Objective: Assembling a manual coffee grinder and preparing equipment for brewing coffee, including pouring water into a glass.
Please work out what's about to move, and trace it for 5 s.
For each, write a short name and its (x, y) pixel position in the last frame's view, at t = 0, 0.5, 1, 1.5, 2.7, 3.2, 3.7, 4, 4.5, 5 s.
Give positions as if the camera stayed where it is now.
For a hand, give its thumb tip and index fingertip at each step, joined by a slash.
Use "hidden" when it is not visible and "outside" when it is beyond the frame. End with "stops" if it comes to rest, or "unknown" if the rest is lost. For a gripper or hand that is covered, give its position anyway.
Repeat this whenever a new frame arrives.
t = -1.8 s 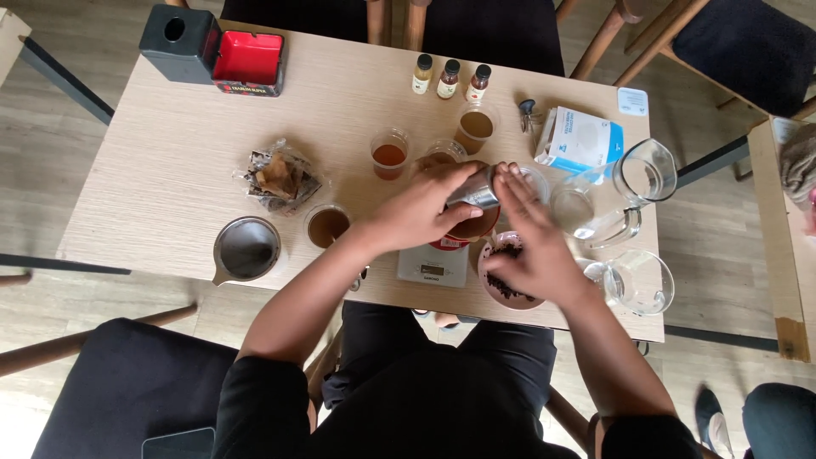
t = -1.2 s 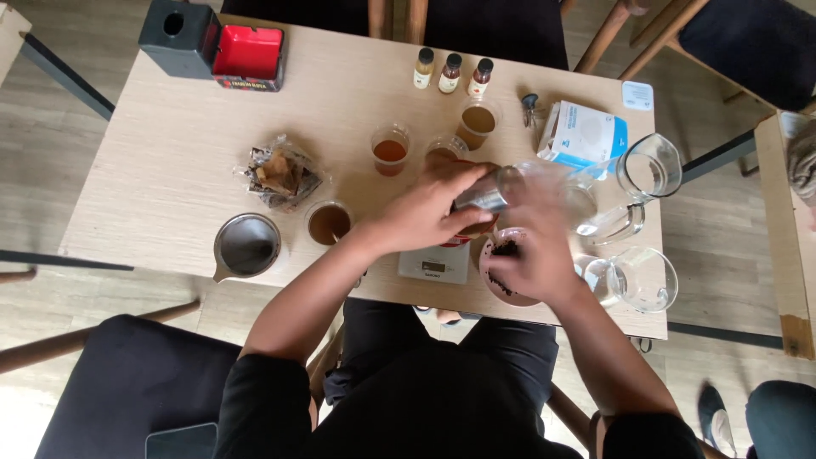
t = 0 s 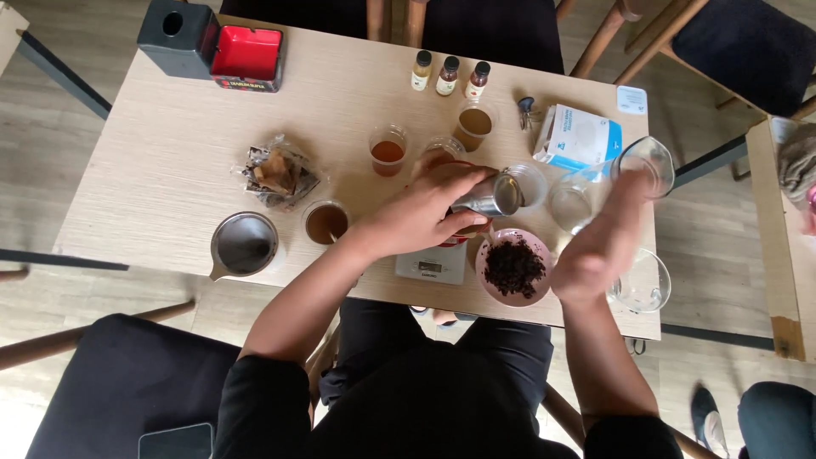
steel grinder catch cup: (493, 195) (478, 196) (488, 203) (485, 207) (508, 242) (497, 247) (501, 258) (485, 262) (492, 258) (497, 279)
steel grinder body: hidden hidden hidden hidden (332, 264) (361, 263) (413, 261) (423, 231) (441, 223) (456, 238)
left hand: (481, 219)/(490, 173) (478, 222)/(487, 178) (475, 225)/(494, 176) (426, 242)/(421, 172) (355, 273)/(354, 264) (388, 276)/(390, 258) (394, 252)/(403, 218) (399, 227)/(411, 196) (436, 230)/(430, 185) (499, 236)/(477, 211)
right hand: (515, 265)/(571, 197) (479, 266)/(515, 187) (490, 230)/(531, 169) (488, 232)/(528, 191) (510, 266)/(539, 229) (499, 273)/(526, 234) (518, 281)/(512, 235) (488, 286)/(495, 237) (478, 281)/(504, 235) (463, 293)/(511, 256)

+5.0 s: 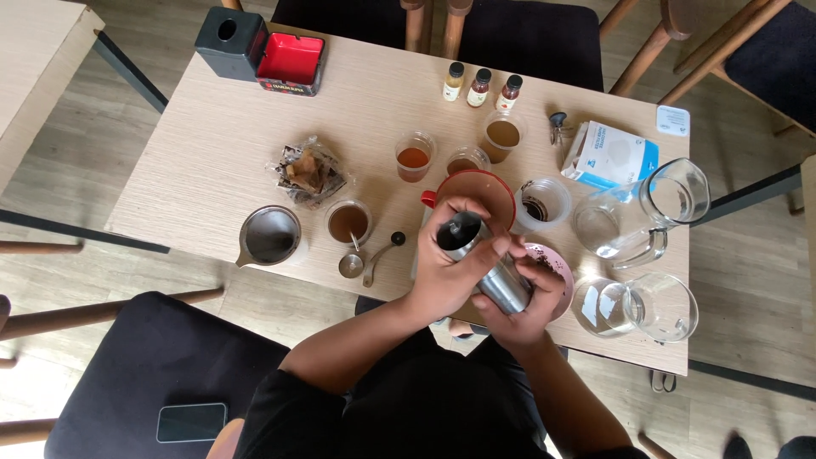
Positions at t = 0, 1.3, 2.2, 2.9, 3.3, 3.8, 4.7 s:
steel grinder catch cup: (505, 288) (314, 296) hidden hidden hidden hidden hidden
steel grinder body: (468, 244) (319, 277) (471, 297) (474, 290) (443, 303) (329, 288) (343, 279)
round steel grinder lid: (351, 265) hidden (492, 292) (493, 286) (461, 300) (339, 274) (353, 268)
grinder crank handle with black knob: (380, 254) (380, 254) (380, 254) (380, 254) (380, 254) (384, 247) (414, 310)
left hand: (508, 245)/(488, 219) (351, 297)/(326, 260) (486, 329)/(475, 272) (499, 321)/(477, 265) (476, 344)/(453, 272) (354, 294)/(349, 259) (368, 289)/(369, 253)
right hand: (471, 300)/(524, 268) (354, 281)/(365, 282) (509, 261)/(485, 260) (491, 299)/(489, 263) (456, 319)/(462, 275) (380, 271)/(371, 259) (416, 302)/(416, 292)

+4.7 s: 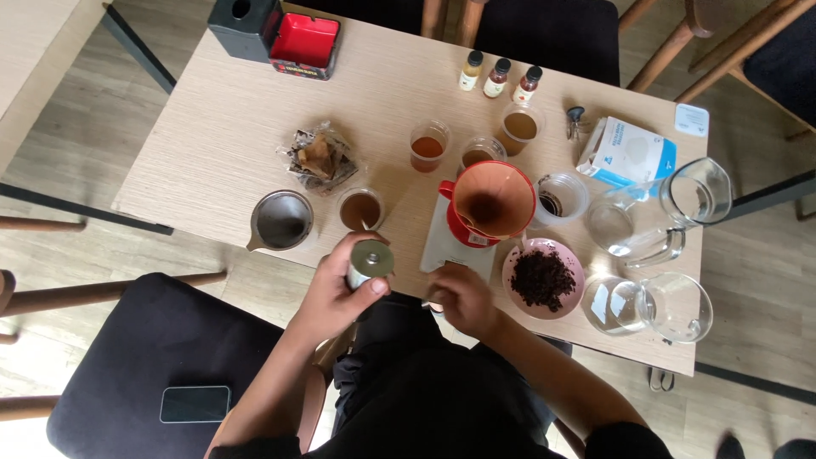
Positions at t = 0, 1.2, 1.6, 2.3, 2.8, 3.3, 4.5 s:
steel grinder catch cup: hidden hidden (487, 76) (430, 89) (420, 112) stops
steel grinder body: (362, 269) (465, 219) (504, 26) (433, 66) (421, 94) stops
round steel grinder lid: (372, 258) (481, 206) outside (435, 53) (422, 82) stops
grinder crank handle with black knob: (431, 302) (593, 145) (507, 66) (445, 9) (432, 46) (433, 47) (434, 56)
left hand: (388, 280)/(389, 244) (485, 250)/(497, 188) (508, 31)/outside (435, 69)/(436, 33) (423, 95)/(423, 70) (418, 101)/(414, 68) (477, 425)/(497, 396)
right hand: (430, 295)/(431, 284) (479, 255)/(503, 192) (514, 52)/outside (433, 65)/(429, 26) (428, 92)/(418, 60) (436, 95)/(424, 57) outside

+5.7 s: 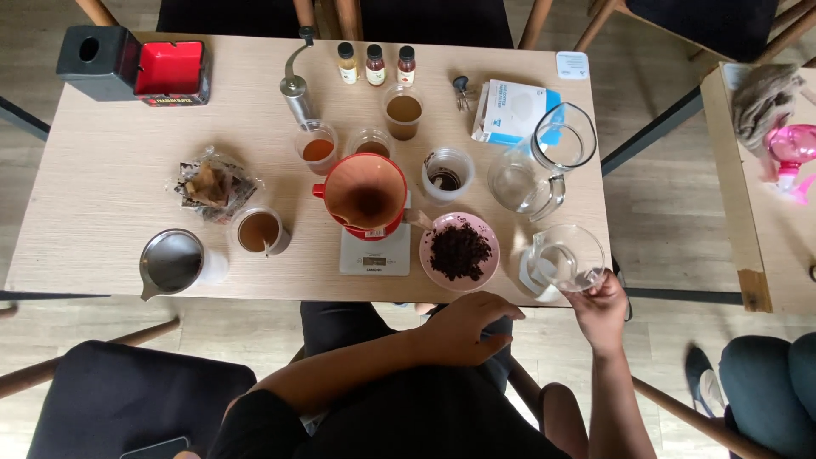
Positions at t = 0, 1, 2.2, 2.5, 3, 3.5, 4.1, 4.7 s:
glass water pitcher: (561, 261) (518, 196) (467, 204) (465, 207) (462, 207) (452, 190) (461, 177) (475, 199)
left hand: (510, 338)/(521, 315) (434, 278)/(420, 201) (420, 299)/(408, 220) (412, 306)/(407, 221) (408, 308)/(402, 220) (412, 298)/(393, 219) (417, 280)/(403, 197) (427, 307)/(417, 216)
right hand: (560, 289)/(588, 291) (499, 227)/(540, 232) (425, 216)/(463, 204) (420, 219)/(458, 206) (414, 220)/(453, 206) (398, 207)/(440, 191) (407, 187)/(450, 172) (427, 210)/(469, 196)

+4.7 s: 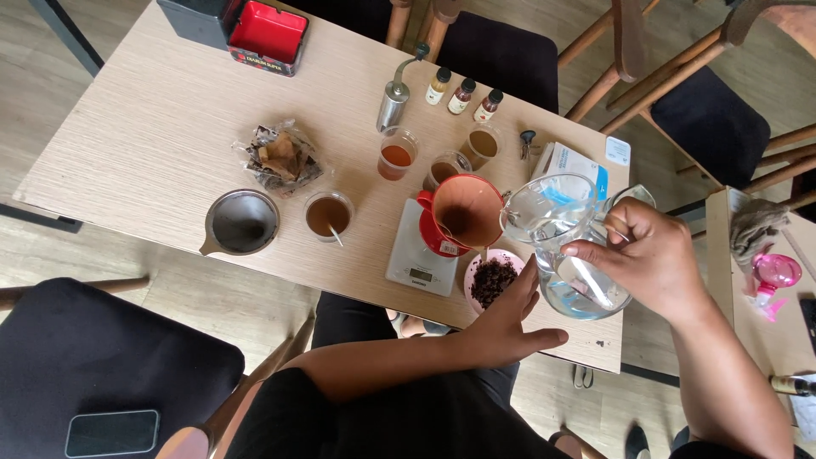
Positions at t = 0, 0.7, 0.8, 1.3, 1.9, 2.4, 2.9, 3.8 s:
glass water pitcher: (567, 246) (548, 242) (547, 236) (554, 222) (554, 240) (539, 242) (546, 222) (562, 245)
left hand: (566, 336)/(548, 249) (548, 335)/(517, 255) (546, 330)/(514, 251) (554, 313)/(526, 232) (556, 329)/(540, 245) (542, 333)/(526, 248) (548, 311)/(529, 227) (564, 335)/(537, 250)
right hand: (570, 248)/(625, 247) (551, 248)/(609, 246) (550, 244)/(607, 241) (557, 227)/(615, 224) (555, 248)/(608, 243) (541, 248)/(593, 244) (546, 226)/(605, 222) (563, 249)/(618, 247)

